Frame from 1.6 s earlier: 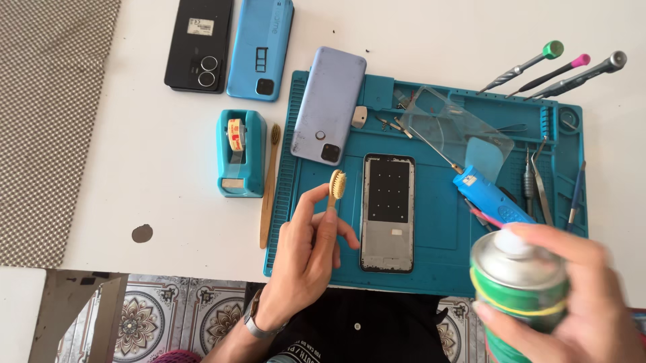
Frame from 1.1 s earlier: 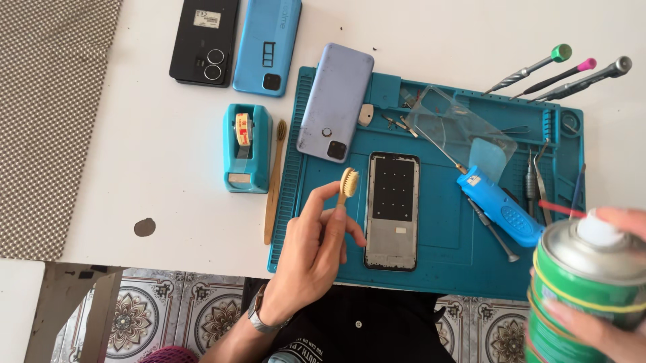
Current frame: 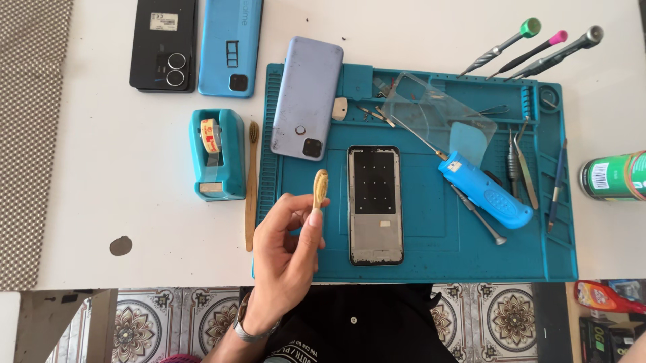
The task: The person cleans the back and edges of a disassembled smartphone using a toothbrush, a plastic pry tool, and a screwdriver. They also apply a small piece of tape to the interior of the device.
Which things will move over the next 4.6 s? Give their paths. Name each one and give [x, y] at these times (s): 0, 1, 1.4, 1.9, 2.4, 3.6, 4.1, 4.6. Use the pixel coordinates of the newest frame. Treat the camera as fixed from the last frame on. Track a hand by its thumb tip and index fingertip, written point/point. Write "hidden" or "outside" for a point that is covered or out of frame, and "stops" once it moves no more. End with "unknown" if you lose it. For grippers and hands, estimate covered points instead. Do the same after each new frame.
bamboo toothbrush with pale bristles: [317, 207] [415, 217] [401, 209] [390, 195] [396, 170] [403, 241] [410, 223] [411, 177]
left hand: [316, 215]/[325, 206] [407, 276]/[333, 192] [402, 259]/[338, 189] [406, 265]/[339, 186] [405, 261]/[341, 186] [404, 262]/[341, 187] [406, 267]/[344, 187] [408, 272]/[343, 191]
right hand: [489, 267]/[497, 214] [438, 236]/[421, 205] [430, 220]/[409, 195] [413, 221]/[400, 191] [414, 203]/[405, 174] [424, 263]/[410, 229] [428, 243]/[423, 214] [420, 198]/[416, 172]

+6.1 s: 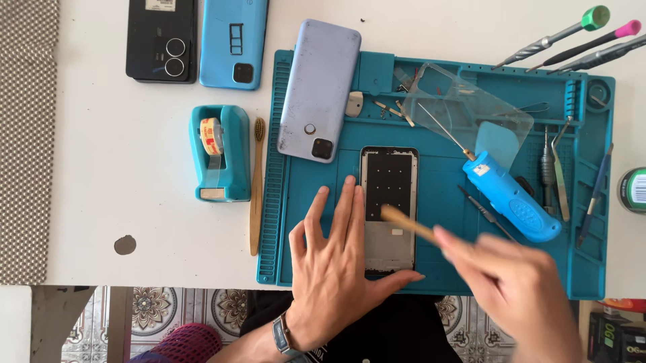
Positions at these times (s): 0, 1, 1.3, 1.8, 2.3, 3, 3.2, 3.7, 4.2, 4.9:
bamboo toothbrush with pale bristles: [426, 233] [413, 187] [472, 179] [523, 211] [479, 199] [476, 217] [438, 241] [398, 285] [523, 265] [354, 255]
disassembled smartphone: [389, 209] [400, 212] [423, 209] [414, 220] [395, 222] [370, 206] [364, 197] [368, 189] [453, 230] [336, 241]
left hand: [418, 281]/[352, 190] [400, 284]/[365, 210] [416, 266]/[397, 203] [372, 250]/[381, 212] [358, 245]/[367, 211] [342, 239]/[336, 199] [336, 232]/[328, 193] [322, 228]/[325, 188] [405, 296]/[393, 255] [232, 276]/[306, 200]
right hand: [441, 253]/[431, 222] [414, 202]/[428, 201] [431, 202]/[455, 201] [443, 234]/[482, 242] [482, 220]/[488, 232] [480, 230]/[483, 240] [445, 260]/[445, 260] [422, 285]/[428, 290] [465, 263]/[457, 259] [384, 284]/[374, 251]

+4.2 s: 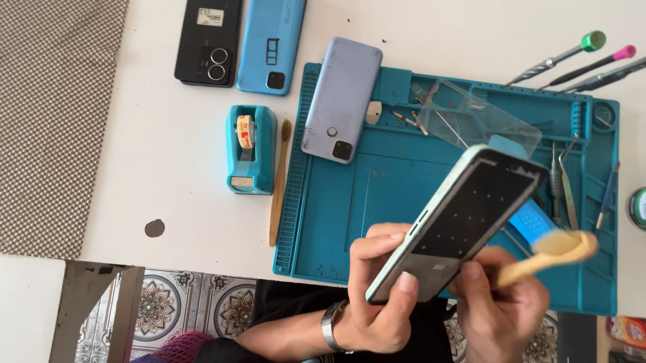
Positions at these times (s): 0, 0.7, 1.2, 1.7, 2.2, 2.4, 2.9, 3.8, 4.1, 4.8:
bamboo toothbrush with pale bristles: [525, 267] [365, 247] [474, 229] [376, 234] [414, 228] [439, 232] [435, 257] [577, 221] [612, 194] [574, 200]
disassembled smartphone: [456, 226] [349, 233] [303, 232] [317, 243] [304, 231] [303, 226] [331, 221] [332, 213] [344, 218] [439, 213]
left hand: [411, 280]/[400, 239] [259, 245]/[325, 189] [224, 243]/[268, 198] [251, 251]/[284, 205] [246, 231]/[269, 195] [237, 233]/[267, 195] [248, 219]/[294, 181] [267, 199]/[309, 161] [259, 194]/[336, 160] [388, 220]/[383, 187]
right hand: [469, 265]/[462, 263] [392, 277]/[383, 241] [489, 262]/[489, 228] [408, 264]/[395, 232] [426, 257]/[425, 226] [451, 257]/[455, 225] [455, 281]/[450, 253] [571, 241]/[599, 215] [620, 214]/[633, 195] [482, 220]/[475, 201]

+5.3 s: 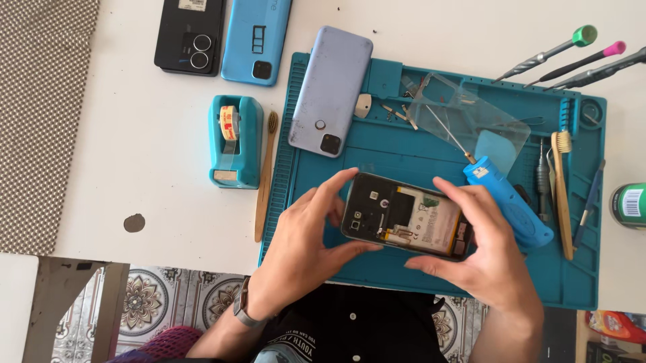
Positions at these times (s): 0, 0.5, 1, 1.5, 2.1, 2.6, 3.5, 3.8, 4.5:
bamboo toothbrush with pale bristles: [562, 196] [562, 196] [562, 196] [569, 188] [487, 269] [462, 210] [474, 226] [516, 176] hidden
disassembled smartphone: [408, 216] [399, 232] [408, 242] [402, 241] [384, 218] [378, 217] [361, 210] [349, 200] [347, 209]
blue electric glue remover tool: [508, 200] [508, 200] [508, 200] [508, 200] [508, 200] [508, 200] [508, 200] [537, 193] outside
left hand: [375, 251]/[353, 167] [381, 281]/[352, 171] [377, 289]/[361, 190] [358, 283]/[330, 188] [354, 243]/[331, 177] [333, 216]/[350, 208] [305, 208]/[331, 207] [290, 201]/[315, 200] [290, 203]/[315, 202]
right hand: [415, 251]/[439, 184] [401, 282]/[422, 196] [410, 271]/[463, 192] [568, 217]/[591, 219] [470, 269]/[484, 242] [461, 236]/[485, 204] [462, 236]/[488, 236] [482, 194]/[541, 176] outside

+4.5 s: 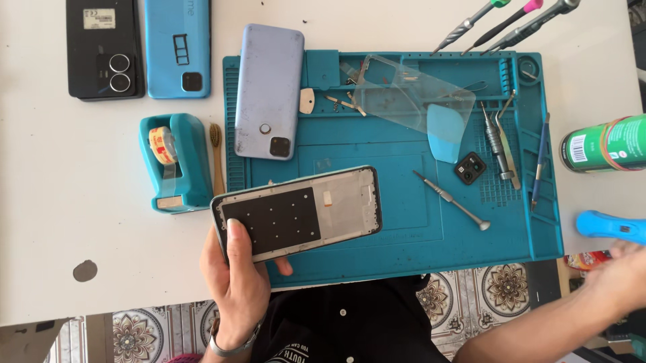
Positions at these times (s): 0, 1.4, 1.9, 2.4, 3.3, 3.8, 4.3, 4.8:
bamboo toothbrush with pale bristles: hidden [615, 241] [510, 114] [350, 89] [412, 97] [362, 66] [223, 120] [227, 136]
disassembled smartphone: [297, 215] [292, 214] [303, 226] [301, 233] [306, 236] [304, 241] [309, 240] [310, 239]
blue electric glue remover tool: [613, 226] [599, 218] stops
lavender phone back cover: [270, 92] [270, 92] [270, 92] [270, 92] [270, 92] [270, 92] [262, 107] [263, 113]
clear plastic sheet: [414, 96] [414, 96] [414, 96] [414, 96] [393, 104] [344, 76] [380, 98] [380, 98]
black camera lens cover: [469, 167] [469, 167] [456, 156] [331, 108] stops
left hand: [233, 222]/[262, 214] [223, 221]/[257, 214] [231, 225]/[258, 225] [229, 233]/[257, 232] [229, 235]/[259, 232] [225, 239]/[255, 232] [228, 237]/[264, 229] [229, 235]/[263, 231]
right hand: outside/[633, 245] [559, 206]/[586, 193] [466, 143]/[471, 141] [355, 109]/[362, 104] [403, 139]/[436, 137] [358, 106]/[402, 93] [274, 87]/[258, 79] [288, 99]/[246, 85]

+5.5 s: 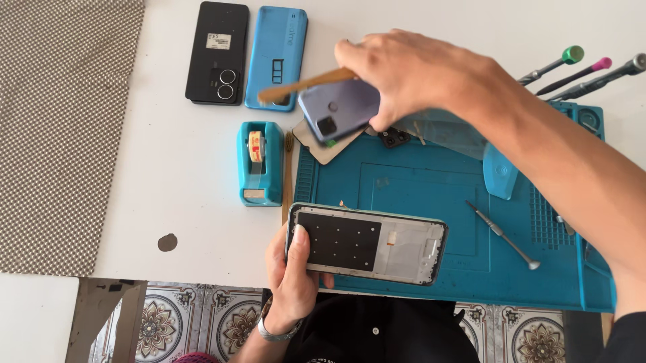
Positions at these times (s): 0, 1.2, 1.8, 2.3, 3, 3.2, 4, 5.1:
bamboo toothbrush with pale bristles: [315, 82] [294, 108] [326, 70] [462, 131] [506, 151] [502, 146] [425, 238] [501, 288]
disassembled smartphone: [366, 244] [367, 245] [367, 245] [367, 247] [344, 237] [343, 235] [298, 239] [327, 237]
lavender phone back cover: [351, 104] [331, 113] [357, 93] [373, 92] stops
left hand: [298, 229]/[328, 229] [299, 229]/[327, 229] [301, 228]/[327, 231] [303, 229]/[326, 234] [275, 223]/[300, 233] [275, 224]/[299, 233] [227, 234]/[261, 233] [257, 225]/[280, 228]
right hand: [382, 125]/[359, 68] [362, 137]/[332, 84] [372, 126]/[368, 56] [477, 145]/[500, 143] [513, 203]/[525, 193] [515, 168]/[525, 164] [438, 236]/[455, 250] [508, 319]/[517, 332]

